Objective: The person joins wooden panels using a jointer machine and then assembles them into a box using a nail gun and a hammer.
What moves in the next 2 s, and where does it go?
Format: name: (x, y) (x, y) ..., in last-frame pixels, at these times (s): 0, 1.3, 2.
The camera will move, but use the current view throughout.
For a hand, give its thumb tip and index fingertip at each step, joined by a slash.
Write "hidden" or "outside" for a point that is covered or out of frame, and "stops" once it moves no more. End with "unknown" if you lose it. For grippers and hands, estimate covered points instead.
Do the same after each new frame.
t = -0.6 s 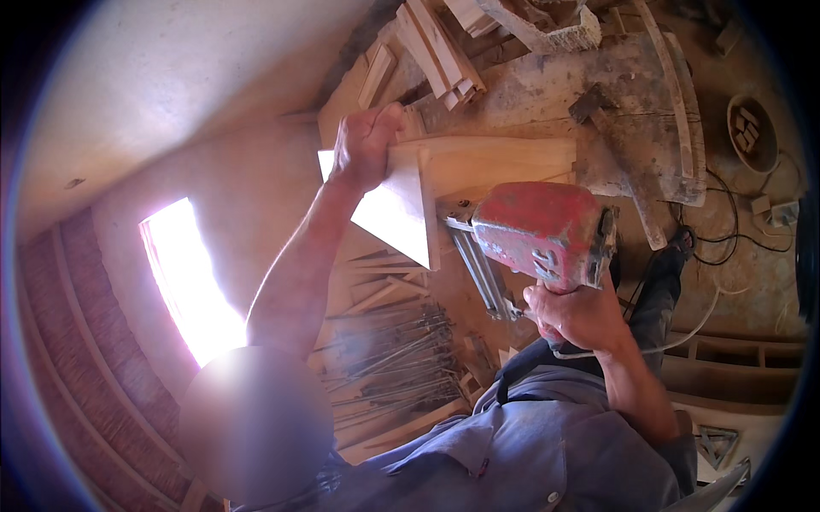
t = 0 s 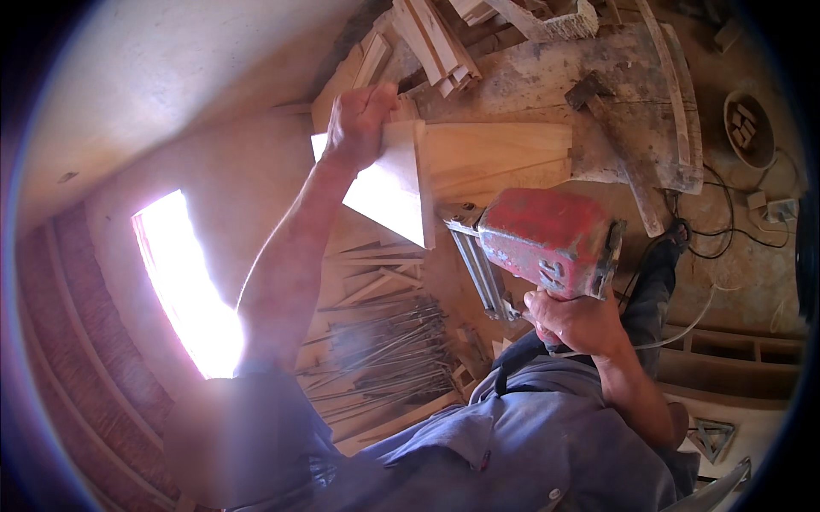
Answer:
red pneumatic nail gun: (545, 250) (635, 210) (616, 89)
light wooden box: (429, 169) (434, 170) (390, 224)
left hand: (389, 88)/(390, 113) (390, 84)/(392, 108) (447, 296)/(422, 302)
right hand: (531, 291)/(534, 287) (620, 253)/(624, 227) (587, 165)/(593, 139)

